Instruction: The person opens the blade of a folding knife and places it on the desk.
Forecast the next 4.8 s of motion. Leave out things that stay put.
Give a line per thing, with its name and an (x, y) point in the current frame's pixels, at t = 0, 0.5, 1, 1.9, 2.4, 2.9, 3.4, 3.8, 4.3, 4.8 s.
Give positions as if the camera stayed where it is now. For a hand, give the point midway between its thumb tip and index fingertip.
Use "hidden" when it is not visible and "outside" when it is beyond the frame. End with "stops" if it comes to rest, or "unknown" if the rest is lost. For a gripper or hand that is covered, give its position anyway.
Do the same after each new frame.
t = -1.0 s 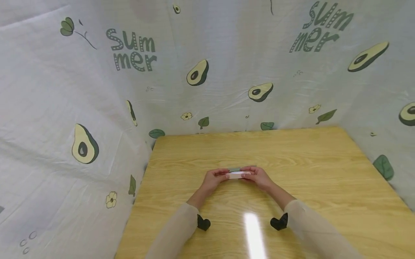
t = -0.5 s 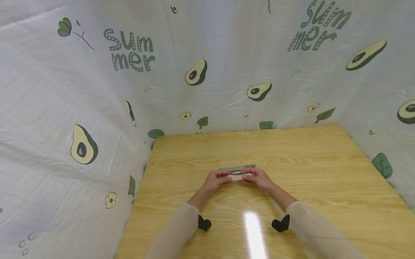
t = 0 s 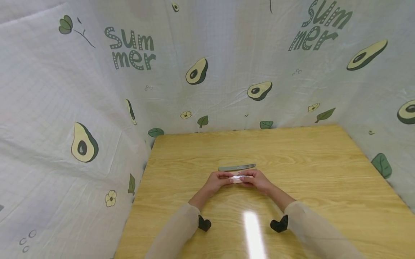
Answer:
pink folding knife: (237, 179) (235, 184) (235, 185) (237, 188) (238, 193) (240, 196) (234, 189) (233, 183) (233, 175) (232, 175)
left hand: (235, 180) (236, 186) (234, 187) (232, 190) (231, 193) (233, 195) (226, 189) (223, 185) (222, 179) (220, 180)
right hand: (240, 179) (238, 185) (237, 186) (239, 180) (240, 185) (244, 187) (250, 178) (253, 178) stops

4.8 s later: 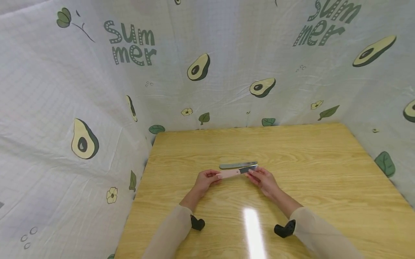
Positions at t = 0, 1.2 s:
right hand: (255, 174) (263, 178)

